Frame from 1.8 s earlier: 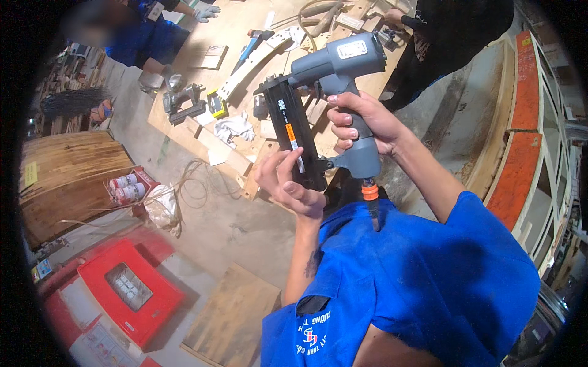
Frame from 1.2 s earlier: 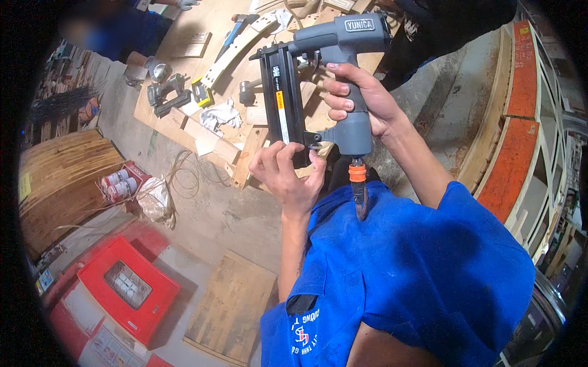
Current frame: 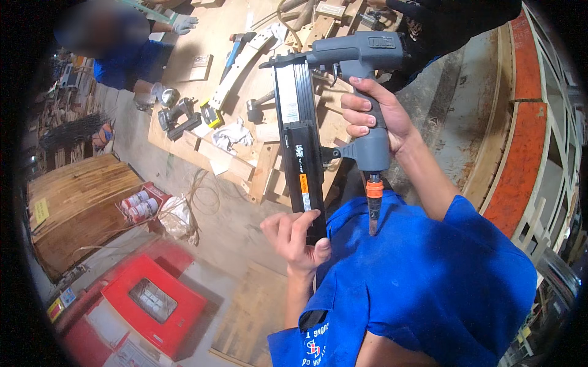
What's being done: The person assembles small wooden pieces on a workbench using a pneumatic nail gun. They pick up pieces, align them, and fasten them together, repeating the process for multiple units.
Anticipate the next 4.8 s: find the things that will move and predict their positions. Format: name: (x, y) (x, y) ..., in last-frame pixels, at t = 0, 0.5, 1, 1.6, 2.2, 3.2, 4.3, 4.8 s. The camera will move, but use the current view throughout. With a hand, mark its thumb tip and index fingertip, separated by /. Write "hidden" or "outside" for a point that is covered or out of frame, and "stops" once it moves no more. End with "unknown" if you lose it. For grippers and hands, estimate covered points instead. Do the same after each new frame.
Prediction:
gray pneumatic nail gun: (344, 96) (325, 113) (324, 103) (276, 89) (253, 131) (258, 124) (335, 55) (325, 55)
strip of nails: hidden hidden hidden hidden hidden hidden (281, 36) (261, 53)
left hand: (329, 233)/(315, 212) (311, 218)/(302, 199) (309, 231)/(309, 232) (247, 123)/(239, 115) (234, 164)/(225, 163) (227, 243)/(227, 241) (285, 44)/(285, 43) (255, 53)/(256, 56)
right hand: (356, 79)/(352, 84) (333, 109)/(340, 121) (332, 88)/(332, 97) (276, 84)/(278, 89) (247, 130)/(253, 132) (255, 125)/(256, 127) (338, 53)/(343, 57) (325, 54)/(329, 58)

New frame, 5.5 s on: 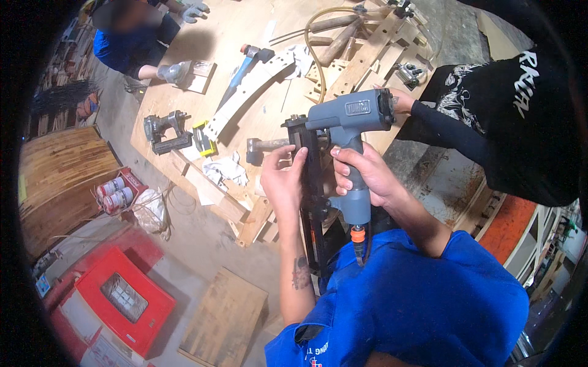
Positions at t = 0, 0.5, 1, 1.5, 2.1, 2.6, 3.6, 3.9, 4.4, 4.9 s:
gray pneumatic nail gun: (340, 147) (352, 140) (356, 138) (323, 191) (392, 188) (381, 188) (359, 192) (363, 201) (372, 194) (364, 198)
small pale wooden block: hidden hidden (268, 187) (268, 187) (268, 187) (268, 187) (268, 187) (268, 187) (268, 190) (263, 249)
left hand: (300, 152)/(293, 152) (301, 153)/(288, 141) (282, 282)/(304, 241) (272, 292)/(284, 255) (312, 216)/(308, 213) (299, 211)/(295, 209) (294, 218)/(289, 211) (292, 198)/(251, 196) (288, 195)/(246, 199) (268, 248)/(242, 261)
right hand: (335, 153)/(338, 156) (357, 134)/(356, 140) (360, 126)/(358, 132) (335, 171)/(344, 183) (388, 198)/(396, 199) (375, 203)/(380, 203) (362, 214)/(359, 197) (367, 221)/(362, 202) (375, 212)/(371, 197) (372, 218)/(363, 202)

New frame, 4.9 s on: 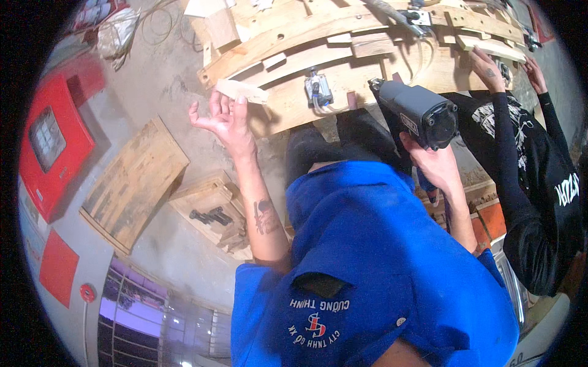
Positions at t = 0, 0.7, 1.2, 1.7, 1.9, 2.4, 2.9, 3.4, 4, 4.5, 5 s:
gray pneumatic nail gun: (411, 115) (407, 118) (415, 111) (445, 79) (434, 62) (416, 46) (414, 47) (409, 47) (415, 59) (404, 61) (422, 66)
small pale wooden block: (242, 92) (250, 82) stops
left hand: (245, 96)/(195, 100) (251, 73)/(216, 82) (257, 95)/(247, 81) (370, 60)/(371, 49) (363, 62)/(364, 57) (363, 57)/(357, 58) (367, 59)/(358, 57) (367, 59)/(358, 58) (360, 65)/(356, 60) (362, 65)/(358, 60) (357, 85)/(353, 77)
right hand: (404, 140)/(404, 118) (400, 144)/(400, 127) (410, 138)/(411, 116) (433, 101)/(433, 88) (427, 87)/(425, 69) (410, 69)/(406, 52) (411, 71)/(410, 60) (406, 70)/(408, 63) (412, 85)/(410, 71) (403, 89)/(404, 75) (414, 86)/(421, 81)

